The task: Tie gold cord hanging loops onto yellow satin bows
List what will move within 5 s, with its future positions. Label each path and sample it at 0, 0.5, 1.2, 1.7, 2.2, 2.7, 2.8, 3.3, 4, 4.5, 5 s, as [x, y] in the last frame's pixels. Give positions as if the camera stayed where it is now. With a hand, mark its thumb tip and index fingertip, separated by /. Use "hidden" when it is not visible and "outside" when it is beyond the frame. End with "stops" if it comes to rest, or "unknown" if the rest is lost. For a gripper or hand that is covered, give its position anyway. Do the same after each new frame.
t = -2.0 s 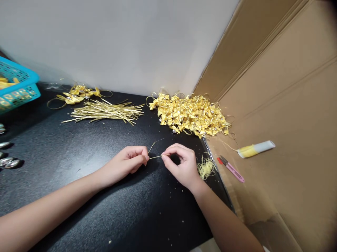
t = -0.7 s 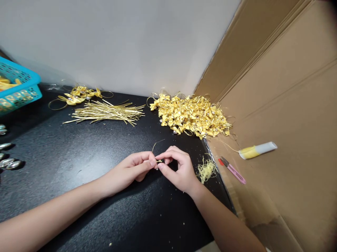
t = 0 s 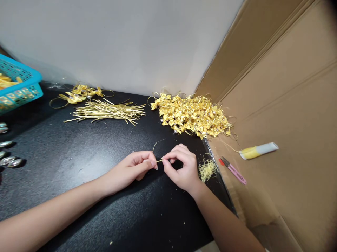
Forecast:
gold cord threaded on a needle: [157, 161] [157, 162] [158, 165] [156, 162] [157, 150] [162, 162] [164, 161] [170, 159] stops
pink thread snips: [234, 171] [234, 171] [234, 171] [234, 171] [233, 170] [244, 173] [234, 178] [225, 178] [223, 177] [223, 177] [230, 177]
left hand: [158, 161]/[152, 170] [159, 163]/[151, 172] [158, 166]/[152, 174] [156, 163]/[152, 172] [177, 172]/[170, 182] [208, 170]/[200, 179] [210, 170]/[201, 179] [218, 172]/[211, 181] [218, 172]/[209, 181] [218, 174]/[210, 182] [216, 173]/[207, 181]
right hand: [166, 159]/[163, 164] [159, 163]/[157, 165] [166, 165]/[166, 168] [203, 151]/[200, 146] [229, 169]/[229, 169] [241, 172]/[234, 175] [234, 176]/[227, 182] [221, 178]/[206, 174] [221, 178]/[208, 174] [221, 178]/[208, 175] [232, 178]/[224, 170]

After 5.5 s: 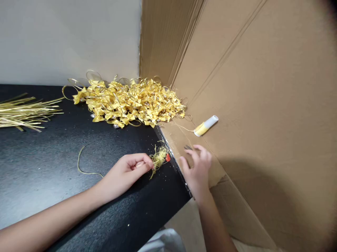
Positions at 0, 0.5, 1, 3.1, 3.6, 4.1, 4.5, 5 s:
gold cord threaded on a needle: [79, 169] [76, 172] [51, 187] outside [58, 241] [64, 241] [75, 228] [70, 233]
pink thread snips: [191, 150] [193, 161] stops
yellow satin bow: hidden hidden hidden hidden hidden outside [20, 189] [22, 204]
small red cap: [168, 158] [169, 158] [189, 146] [195, 147] stops
tangle of yellow thread scraps: [160, 157] [160, 157] [182, 151] hidden [154, 163] stops
left hand: [154, 163]/[151, 173] [152, 172]/[148, 181] [133, 179]/[132, 188] unknown
right hand: [182, 156]/[183, 153] [173, 157]/[173, 160] [193, 142]/[193, 146] [62, 138]/[61, 147] [51, 174]/[87, 186] [35, 197]/[63, 211] [62, 185]/[78, 194] [50, 199]/[67, 207]

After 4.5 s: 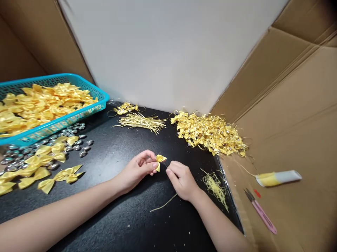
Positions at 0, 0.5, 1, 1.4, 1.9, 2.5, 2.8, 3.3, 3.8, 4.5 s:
yellow satin bow: [160, 162] [160, 170] [159, 168] [157, 168] [159, 166] [160, 171] [159, 171] [159, 172] [159, 172] [159, 175]
left hand: [160, 166]/[156, 162] [158, 173]/[162, 164] [158, 171]/[163, 153] [159, 170]/[157, 169] [161, 173]/[160, 165] [159, 178]/[162, 167] [159, 178]/[163, 167] [159, 178]/[162, 167] [159, 178]/[162, 166] [158, 181]/[163, 171]
right hand: [168, 169]/[171, 180] [163, 174]/[164, 184] [164, 174]/[166, 185] [169, 171]/[171, 182] [165, 174]/[169, 185] [163, 176]/[166, 187] [163, 177]/[164, 187] [163, 177]/[164, 187] [164, 177]/[165, 186] [162, 176]/[161, 187]

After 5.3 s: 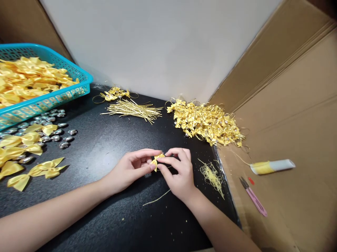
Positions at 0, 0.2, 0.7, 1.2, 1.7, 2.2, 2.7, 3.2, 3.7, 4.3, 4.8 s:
gold cord threaded on a needle: [162, 196] [163, 196] [163, 196] [163, 197] [165, 183] [213, 156] [178, 161] [164, 162] [161, 155] stops
yellow satin bow: [156, 161] [156, 163] [154, 166] [158, 164] [155, 157] [150, 150] [140, 144] stops
small silver bell: hidden hidden hidden hidden hidden hidden hidden hidden [158, 160] [159, 164] [155, 171]
left hand: [158, 166]/[162, 154] [159, 169]/[165, 156] [160, 170]/[165, 158] [160, 171]/[167, 160] [158, 163]/[163, 151] [151, 155]/[158, 146] [126, 143]/[129, 128] [90, 131]/[89, 135] [160, 157]/[160, 158] [159, 165]/[159, 164] [157, 165]/[158, 169]
right hand: [161, 162]/[158, 161] [159, 161]/[156, 163] [160, 163]/[159, 164] [169, 160]/[166, 165] [193, 149]/[189, 148] [321, 178]/outside [233, 158]/[236, 158] [175, 161]/[174, 165] [162, 166]/[161, 171] [160, 167]/[159, 172] [152, 171]/[152, 175]

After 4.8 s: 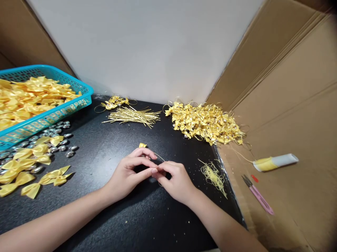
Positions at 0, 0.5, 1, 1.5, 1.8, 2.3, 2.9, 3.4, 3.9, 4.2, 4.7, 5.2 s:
gold cord threaded on a needle: [160, 157] [158, 157] [164, 171] [151, 149] [155, 149] [155, 163] [158, 180] [158, 181] [150, 160] [149, 159] [154, 166] [159, 173]
yellow satin bow: [142, 147] [142, 147] [141, 148] [148, 146] [149, 149] [150, 148] [151, 152] [151, 153] [151, 153] [150, 153] [151, 154] [152, 158]
small silver bell: [155, 174] [156, 179] [149, 183] [145, 152] [146, 153] [146, 154] hidden hidden hidden hidden hidden hidden
left hand: [156, 168]/[157, 172] [157, 171]/[159, 173] [142, 151]/[139, 152] [145, 148]/[148, 147] [147, 151]/[150, 148] [149, 151]/[149, 149] [148, 156]/[145, 157] [147, 156]/[145, 158] [145, 157]/[144, 160] [145, 158]/[143, 161] [145, 159]/[144, 163] [145, 161]/[144, 165]
right hand: [152, 174]/[152, 178] [154, 173]/[152, 177] [190, 146]/[184, 141] unknown

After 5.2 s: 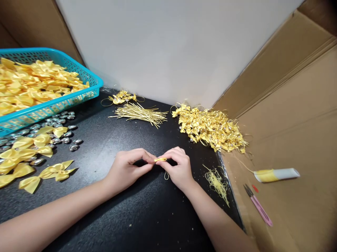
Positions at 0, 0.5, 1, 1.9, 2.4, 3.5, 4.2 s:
gold cord threaded on a needle: [166, 176] [159, 149] [185, 122] [179, 133] [166, 145] [191, 145] [170, 142]
yellow satin bow: [160, 160] [166, 136] [165, 146] [160, 141] [158, 140] [167, 170] [166, 183]
left hand: [154, 162]/[152, 167] [159, 139]/[159, 142] [162, 147]/[158, 149] [160, 137]/[159, 131] [158, 135]/[154, 135] [168, 172]/[162, 180] [162, 196]/[163, 191]
right hand: [155, 161]/[158, 163] [168, 126]/[168, 128] [242, 43]/[246, 45] [214, 91]/[216, 95] [162, 122]/[163, 126] [236, 98]/[236, 105] [179, 99]/[177, 100]

